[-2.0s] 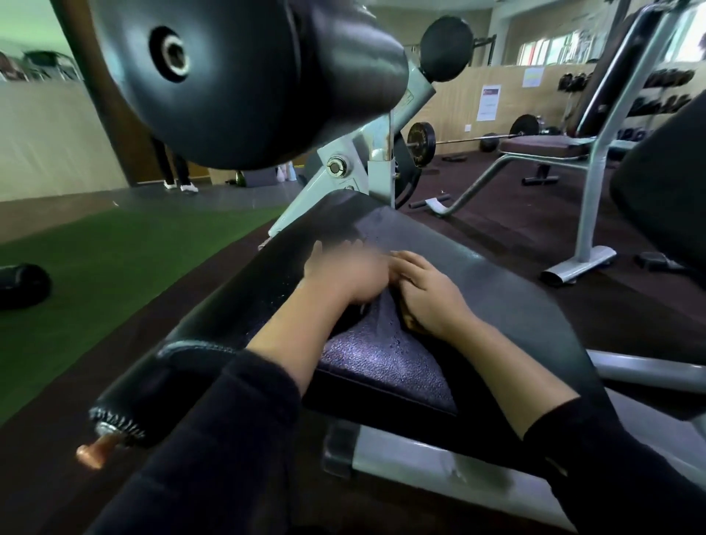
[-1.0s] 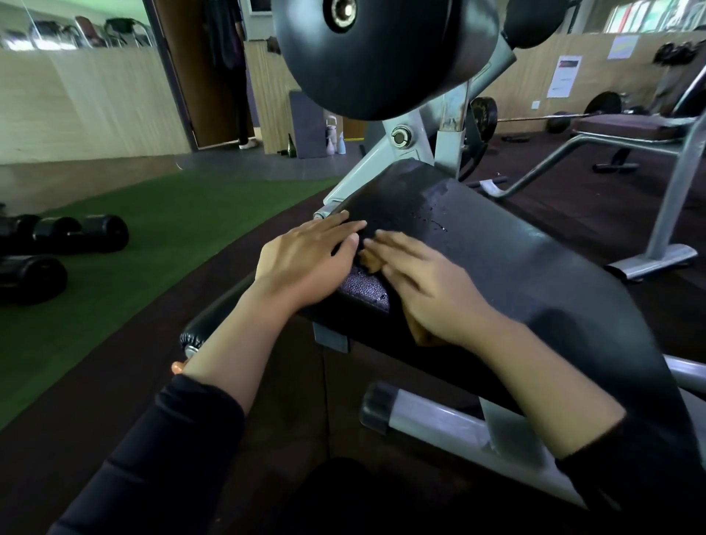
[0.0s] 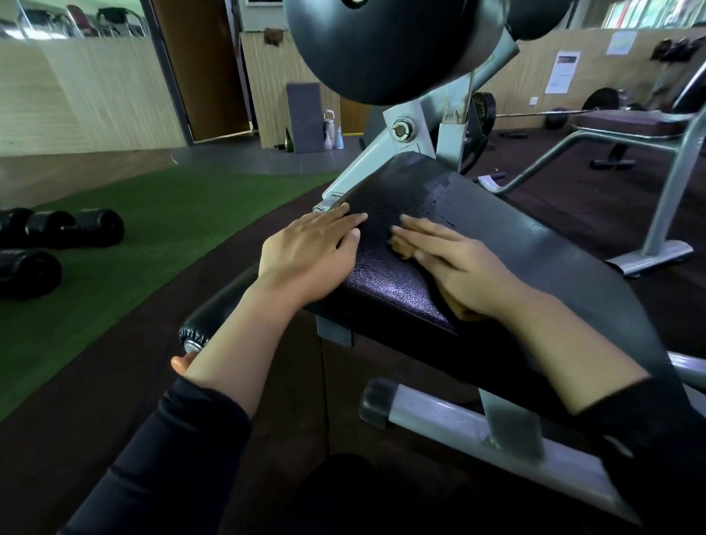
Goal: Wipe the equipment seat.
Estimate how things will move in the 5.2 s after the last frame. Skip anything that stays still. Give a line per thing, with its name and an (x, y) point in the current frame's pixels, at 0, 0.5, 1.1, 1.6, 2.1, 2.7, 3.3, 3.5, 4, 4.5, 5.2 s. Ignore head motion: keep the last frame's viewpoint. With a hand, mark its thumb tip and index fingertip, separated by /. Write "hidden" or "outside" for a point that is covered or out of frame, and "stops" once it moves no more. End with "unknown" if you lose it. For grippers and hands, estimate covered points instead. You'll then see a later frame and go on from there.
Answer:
mustard-brown rag: (432, 278) (458, 287) (451, 250) (430, 247) (443, 242) (435, 236) (454, 236) (450, 227) (401, 181) (414, 184) (401, 179)
left hand: (354, 222)/(368, 206) (383, 226)/(380, 202) (389, 218)/(387, 195) (370, 205)/(362, 181) (373, 197)/(357, 176) (372, 195)/(357, 174) (388, 199)/(370, 178) (405, 193)/(387, 173) (400, 180)/(381, 170) stops
right hand: (416, 251)/(395, 226) (451, 270)/(426, 246) (445, 239)/(427, 216) (421, 236)/(389, 213) (433, 225)/(411, 204) (424, 214)/(409, 193) (447, 211)/(432, 192) (442, 210)/(430, 191) (392, 161)/(380, 159) (405, 168)/(391, 159) (393, 161)/(378, 163)

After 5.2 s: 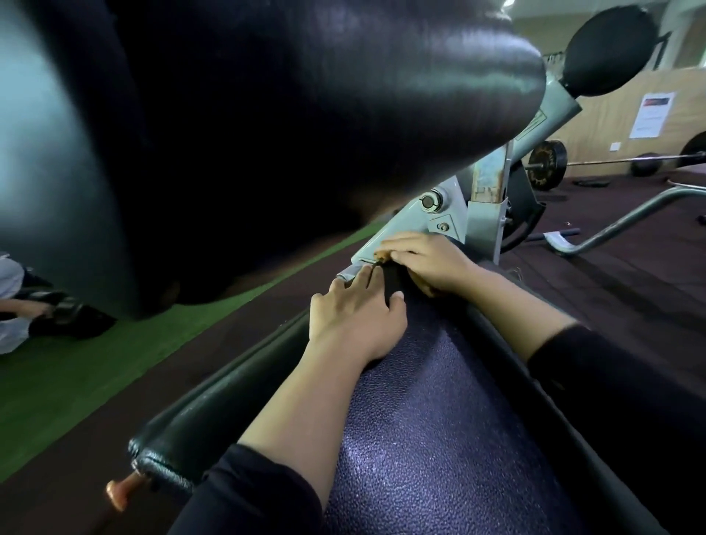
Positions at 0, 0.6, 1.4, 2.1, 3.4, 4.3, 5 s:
mustard-brown rag: (408, 274) (430, 291) (377, 272) (396, 310) (301, 390) (329, 342) (311, 401)
left hand: (399, 288)/(377, 265) (397, 292)/(377, 276) (338, 342)/(333, 296) (336, 340)/(332, 297) (232, 380)/(248, 348) (228, 377)/(240, 348) (189, 348)/(215, 330)
right hand: (398, 252)/(380, 253) (428, 272)/(411, 256) (355, 255)/(359, 264) (380, 301)/(358, 287) (275, 353)/(252, 339) (312, 317)/(289, 301) (287, 356)/(239, 325)

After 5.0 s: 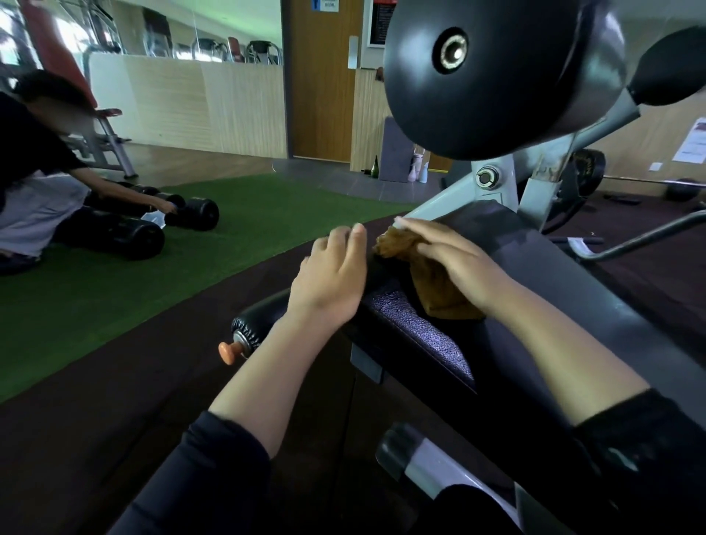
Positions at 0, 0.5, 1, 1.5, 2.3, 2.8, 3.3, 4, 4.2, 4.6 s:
mustard-brown rag: (428, 276) (423, 304) (394, 278) (418, 303) (390, 290) (432, 294) (471, 297) (568, 304) (614, 321) outside
left hand: (360, 225)/(357, 226) (440, 276)/(426, 250) (391, 246)/(384, 249) (423, 261)/(409, 248) (368, 250)/(345, 251) (431, 250)/(426, 219) (425, 265)/(417, 243) (540, 265)/(522, 261) (575, 270)/(552, 260) (632, 268)/(574, 272)
right hand: (414, 246)/(388, 219) (482, 278)/(462, 254) (481, 277)/(461, 254) (480, 279)/(459, 255) (462, 278)/(448, 252) (463, 250)/(453, 231) (473, 278)/(473, 248) (588, 291)/(561, 280) (617, 299)/(589, 287) outside/(694, 266)

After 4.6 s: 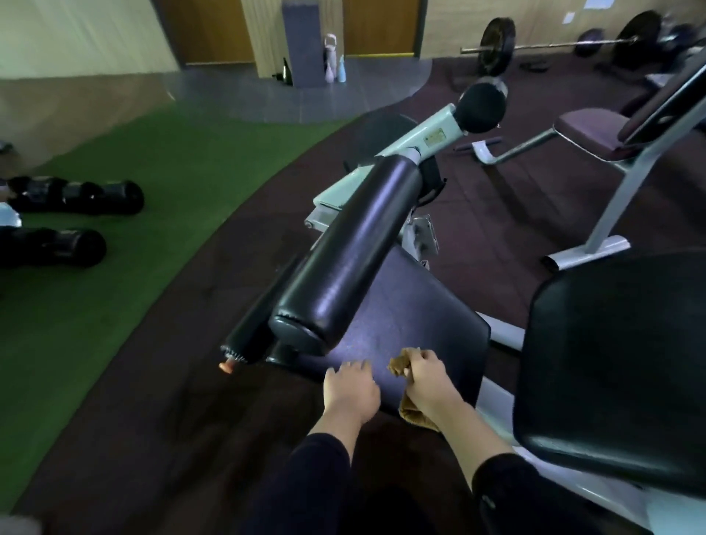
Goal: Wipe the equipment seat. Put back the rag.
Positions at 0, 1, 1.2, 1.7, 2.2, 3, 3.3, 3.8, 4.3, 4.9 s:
mustard-brown rag: (409, 394) (131, 454) (105, 402) (86, 250) (97, 166) (198, 76) (223, 55) (253, 29) (290, 9) outside
left hand: (370, 378)/(365, 363) (81, 434)/(88, 414) (60, 382)/(72, 368) (45, 238)/(48, 231) (67, 150)/(74, 147) (181, 63)/(186, 64) (208, 45)/(211, 47) (241, 20)/(244, 20) (277, 3)/(279, 5) outside
right hand: (409, 376)/(404, 353) (115, 423)/(118, 397) (91, 379)/(97, 347) (81, 234)/(86, 217) (97, 151)/(106, 143) (200, 66)/(206, 61) (227, 47)/(230, 43) (257, 22)/(260, 19) (291, 1)/outside outside

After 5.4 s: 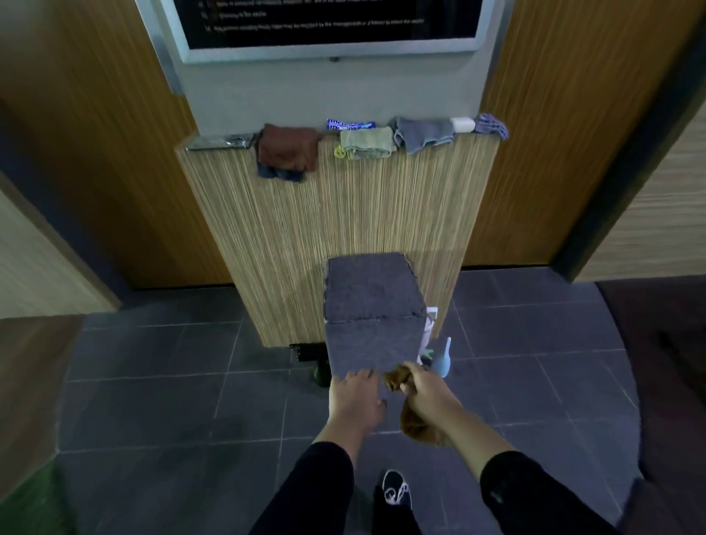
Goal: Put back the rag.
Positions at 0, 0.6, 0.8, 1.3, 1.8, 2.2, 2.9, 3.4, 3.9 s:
mustard-brown rag: (413, 408) (398, 287) (375, 257) (363, 240) (380, 236) (373, 227) (373, 236) (371, 278) (373, 286)
left hand: (382, 398)/(378, 373) (374, 270)/(376, 265) (363, 246)/(364, 247) (351, 232)/(351, 233) (374, 228)/(372, 222) (371, 221)/(363, 217) (356, 221)/(361, 221) (354, 285)/(357, 288) (367, 292)/(368, 277)
right hand: (411, 385)/(402, 374) (377, 269)/(384, 256) (366, 257)/(367, 250) (367, 243)/(370, 242) (372, 230)/(373, 221) (376, 237)/(376, 232) (393, 233)/(389, 235) (391, 286)/(386, 291) (381, 290)/(374, 275)

